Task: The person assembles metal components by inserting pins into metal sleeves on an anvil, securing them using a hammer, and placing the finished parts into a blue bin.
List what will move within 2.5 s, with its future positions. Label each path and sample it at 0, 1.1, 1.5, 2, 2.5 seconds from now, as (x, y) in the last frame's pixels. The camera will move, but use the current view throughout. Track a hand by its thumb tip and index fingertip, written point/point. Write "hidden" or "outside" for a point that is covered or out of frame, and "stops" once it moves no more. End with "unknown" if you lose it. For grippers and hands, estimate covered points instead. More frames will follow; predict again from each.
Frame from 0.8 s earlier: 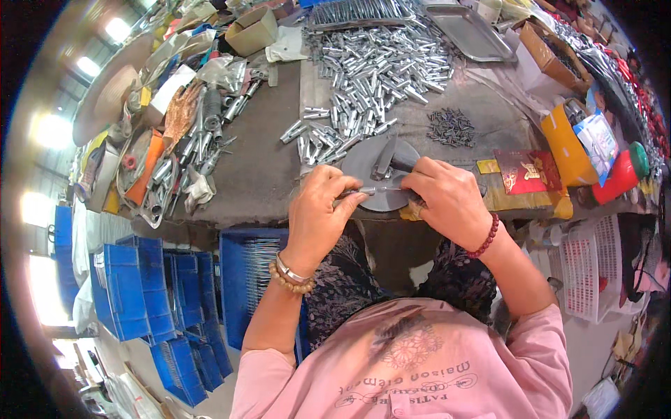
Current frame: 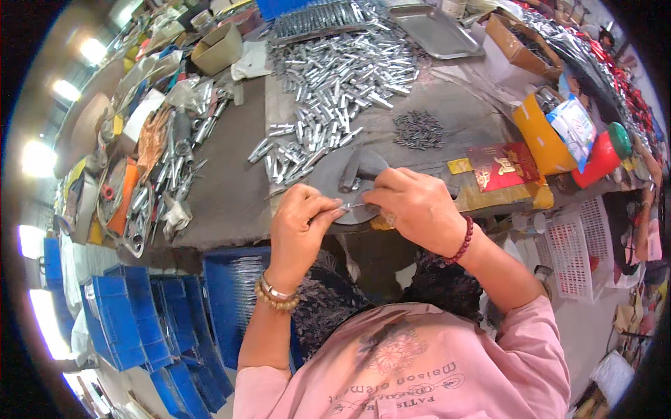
metal sleeve with thin rod: (348, 206) (337, 195) (346, 205) (348, 203) (353, 206)
right hand: (387, 209)/(376, 200) (360, 204)/(333, 183) (368, 205)/(339, 176) (366, 208)/(335, 185) (414, 199)/(392, 164)

